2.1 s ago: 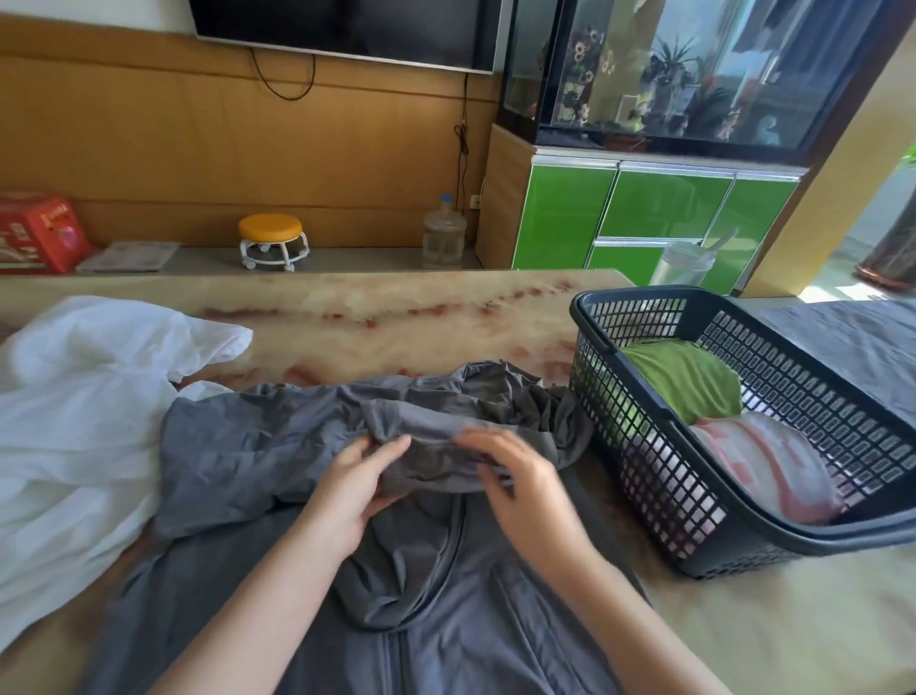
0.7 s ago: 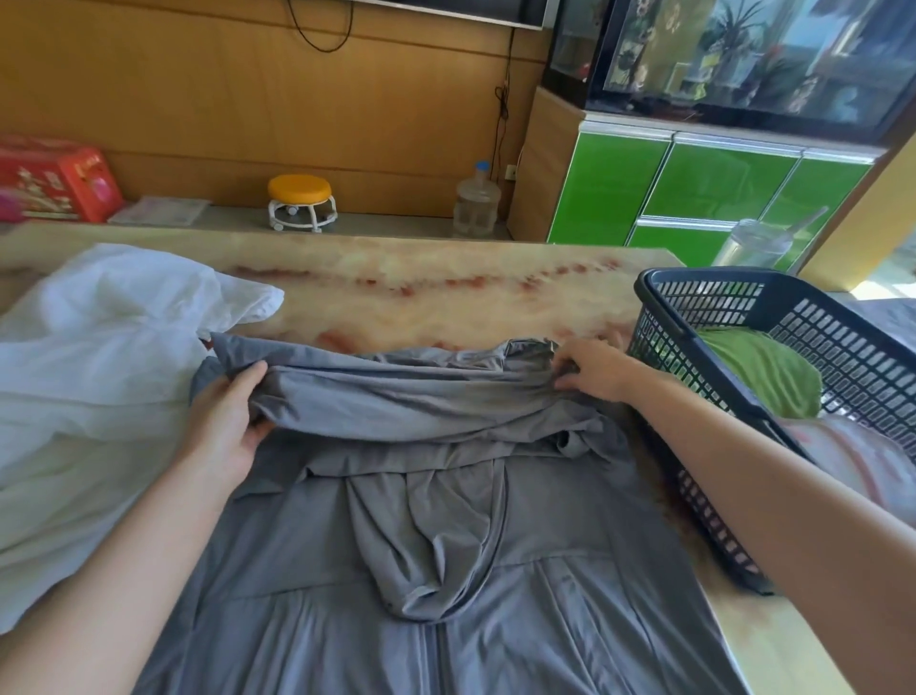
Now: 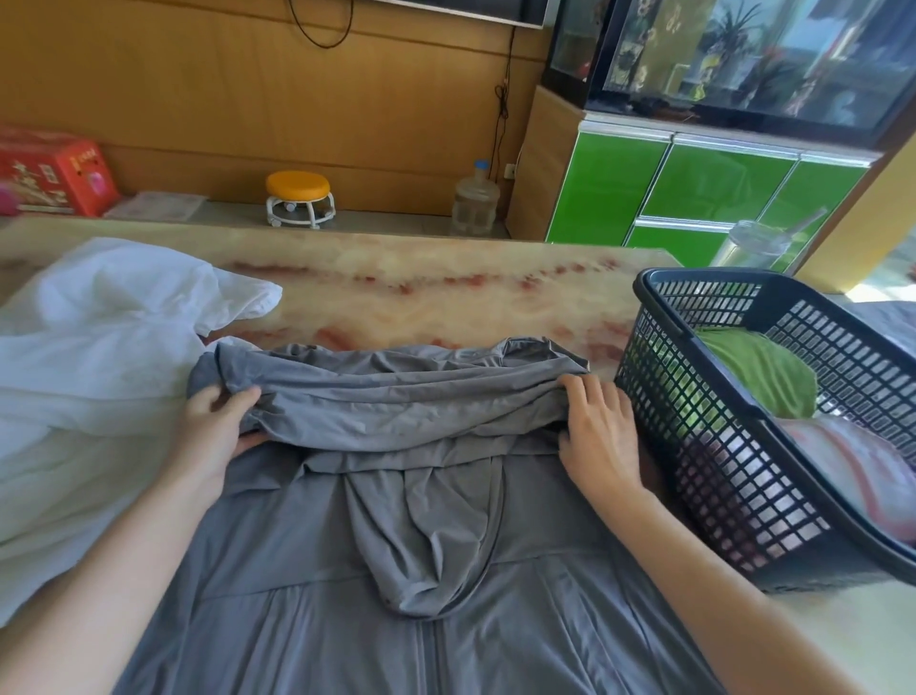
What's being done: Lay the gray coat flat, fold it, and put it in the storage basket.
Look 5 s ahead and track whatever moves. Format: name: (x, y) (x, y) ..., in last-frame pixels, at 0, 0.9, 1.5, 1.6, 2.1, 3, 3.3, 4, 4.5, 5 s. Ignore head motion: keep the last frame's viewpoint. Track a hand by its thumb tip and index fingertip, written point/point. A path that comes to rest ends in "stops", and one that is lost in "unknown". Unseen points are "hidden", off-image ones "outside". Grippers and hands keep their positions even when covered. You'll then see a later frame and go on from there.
gray coat: (422, 523) (423, 520) (420, 523) (420, 522) (419, 522) (428, 506) (484, 510) (502, 512) (478, 512) (454, 516)
left hand: (257, 385)/(263, 384) (201, 384)/(190, 368) (237, 407)/(205, 380) (212, 409)/(176, 375) (277, 417)/(297, 378) (459, 350)/(457, 346) (571, 357)/(555, 354) (583, 363)/(570, 362) (578, 355)/(580, 338) (542, 422)/(547, 375)
right hand: (570, 441)/(569, 391) (556, 451)/(557, 420) (551, 449)/(551, 440) (555, 451)/(555, 445) (569, 414)/(560, 404) (576, 374)/(567, 361) (594, 460)/(605, 429) (586, 472)/(594, 454) (600, 467)/(591, 423) (553, 430)/(558, 396)

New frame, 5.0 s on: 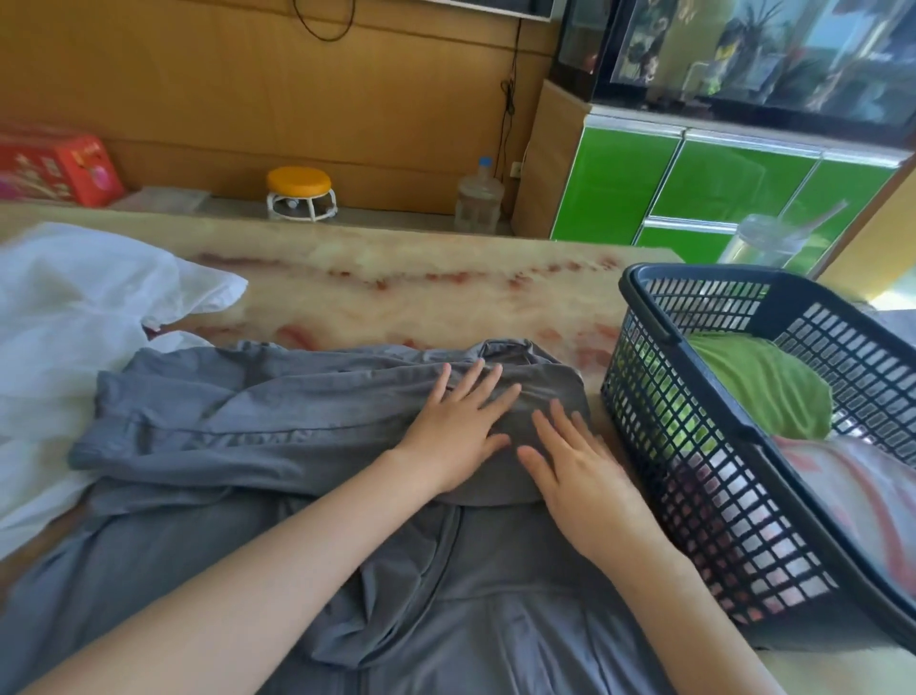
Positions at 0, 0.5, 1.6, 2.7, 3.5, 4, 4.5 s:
gray coat: (408, 537) (367, 528) (350, 509) (343, 488) (332, 493) (335, 531) (452, 521)
left hand: (514, 434)/(523, 381) (386, 433)/(364, 371) (62, 496)/(50, 446) (51, 478)/(41, 445) (82, 499)/(42, 533) (113, 515)/(88, 513) (431, 507)/(425, 480)
right hand: (521, 445)/(533, 405) (508, 387)/(537, 362) (166, 392)/(163, 375) (135, 382)/(132, 369) (24, 403)/(112, 389) (171, 383)/(178, 382) (416, 383)/(423, 390)

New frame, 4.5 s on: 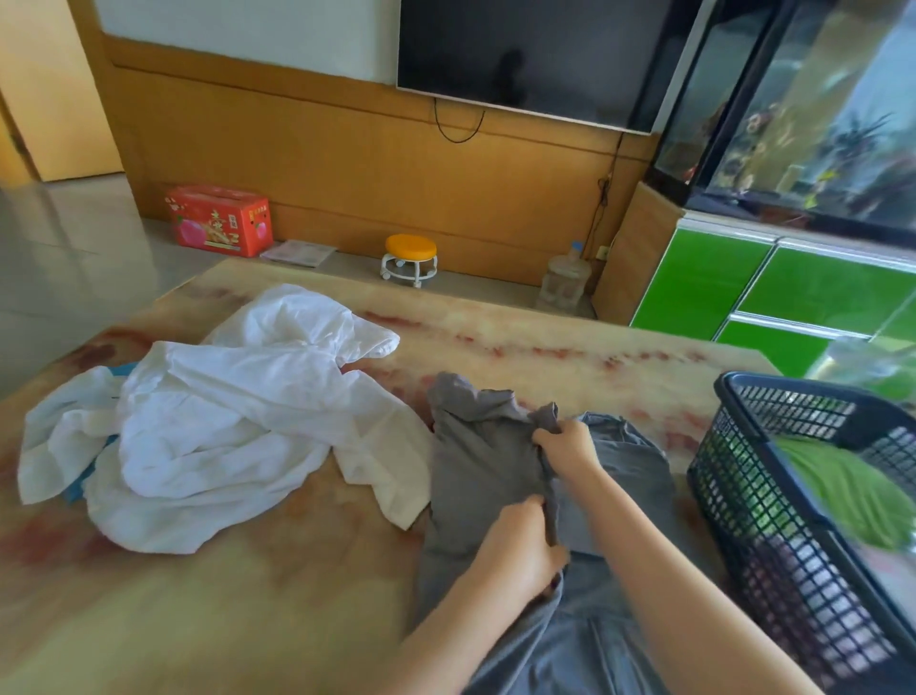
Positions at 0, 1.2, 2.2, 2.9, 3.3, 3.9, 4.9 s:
gray coat: (565, 552) (568, 571) (549, 545) (555, 573) (559, 622) (581, 652) (570, 675)
left hand: (555, 535)/(547, 515) (557, 553)/(559, 534) (519, 513)/(498, 446) (542, 563)/(515, 520) outside/(493, 669) outside outside
right hand: (538, 439)/(548, 445) (528, 467)/(556, 443) (485, 369)/(490, 367) (537, 456)/(555, 440) (542, 569)/(562, 527) (613, 584)/(600, 556) (630, 671)/(628, 596)

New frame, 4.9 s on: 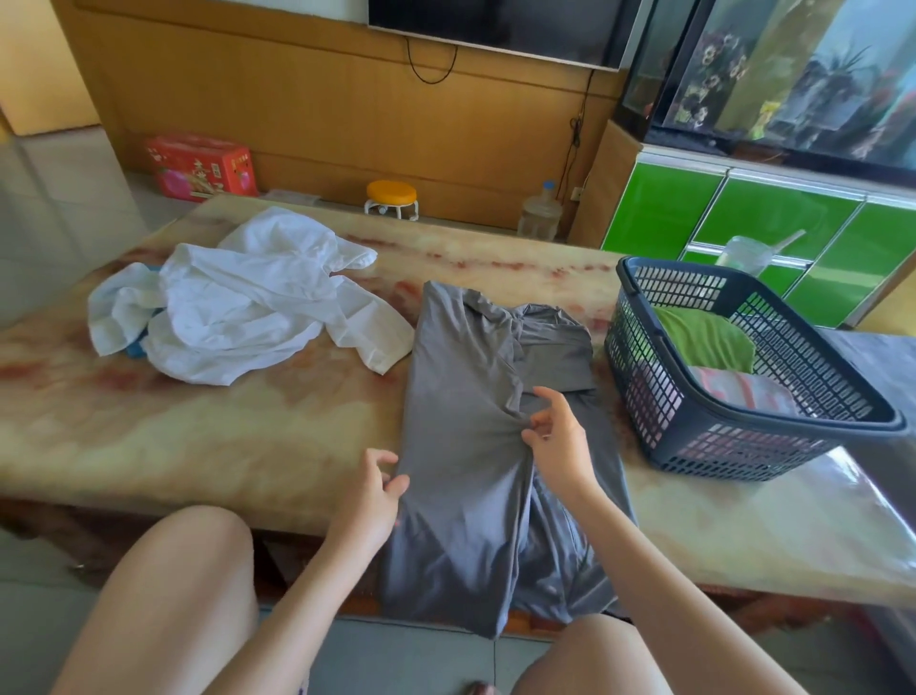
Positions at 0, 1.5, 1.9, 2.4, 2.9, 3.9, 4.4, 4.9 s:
gray coat: (494, 444) (503, 447) (505, 447) (504, 460) (507, 456) (492, 409) (500, 409) (458, 390)
left hand: (403, 474)/(394, 459) (414, 583)/(405, 562) (411, 597)/(405, 578) (403, 610)/(400, 594) (506, 405)/(513, 397) (580, 357)/(553, 325) (547, 313)/(541, 321) (442, 296)/(450, 292)
right hand: (530, 434)/(533, 393) (485, 597)/(513, 581) (480, 594)/(505, 579) (500, 601)/(512, 604) (601, 423)/(630, 421) (591, 410)/(600, 412) (548, 400)/(553, 398) (457, 407)/(454, 396)

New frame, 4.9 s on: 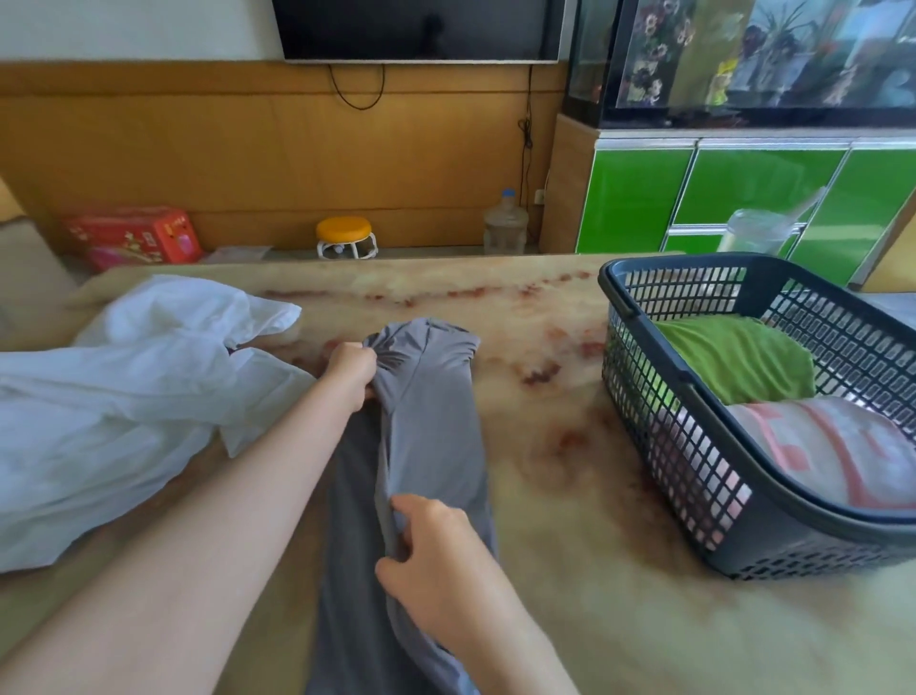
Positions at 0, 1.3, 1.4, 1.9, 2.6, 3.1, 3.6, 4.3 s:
gray coat: (408, 494) (406, 504) (408, 503) (400, 507) (414, 595) (395, 668) stops
left hand: (374, 356)/(386, 347) (378, 359)/(367, 344) (374, 361)/(362, 336) (453, 398)/(458, 365) (404, 603)/(372, 536) outside/(383, 658) outside outside
right hand: (392, 548)/(389, 527) (357, 570)/(358, 510) (347, 569)/(352, 512) (382, 545)/(417, 456) (485, 640)/(492, 632) outside outside outside

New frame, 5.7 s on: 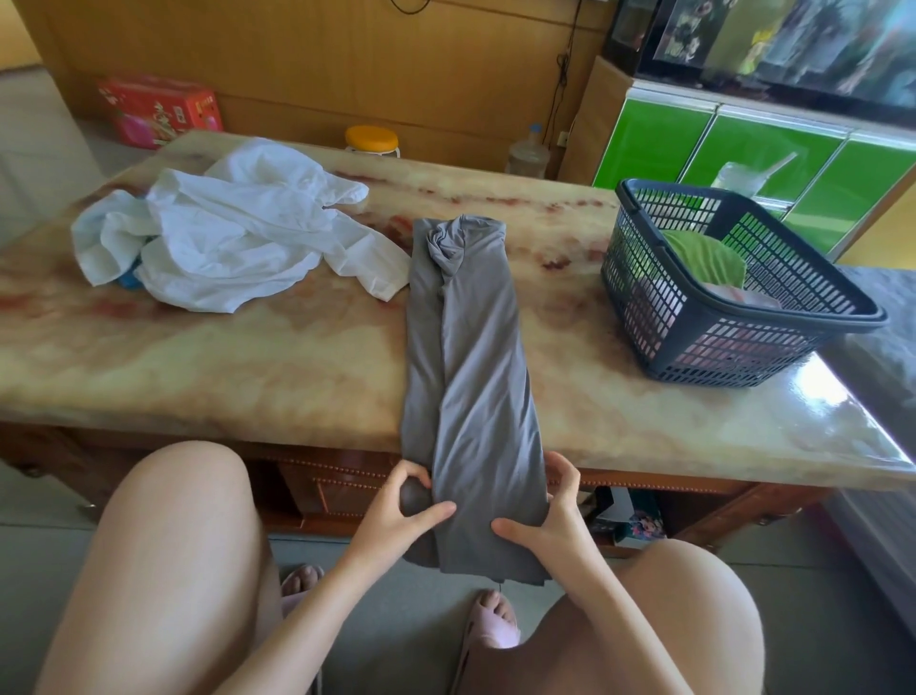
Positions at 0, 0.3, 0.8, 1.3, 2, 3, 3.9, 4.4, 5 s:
gray coat: (469, 387) (466, 392) (467, 391) (468, 375) (469, 352) (464, 330) stops
left hand: (460, 506)/(436, 488) (450, 535)/(429, 456) (450, 577)/(469, 484) (446, 480)/(452, 469) (424, 464)/(435, 393) (417, 338)/(407, 368) (444, 395)/(403, 354) (431, 357)/(416, 322) (451, 443)/(458, 379)
right hand: (491, 521)/(535, 459) (511, 555)/(504, 505) (540, 589)/(515, 489) (533, 543)/(521, 460) (535, 468)/(532, 418) (514, 337)/(526, 376) (518, 395)/(529, 362) (515, 394)/(530, 350) (506, 441)/(512, 358)

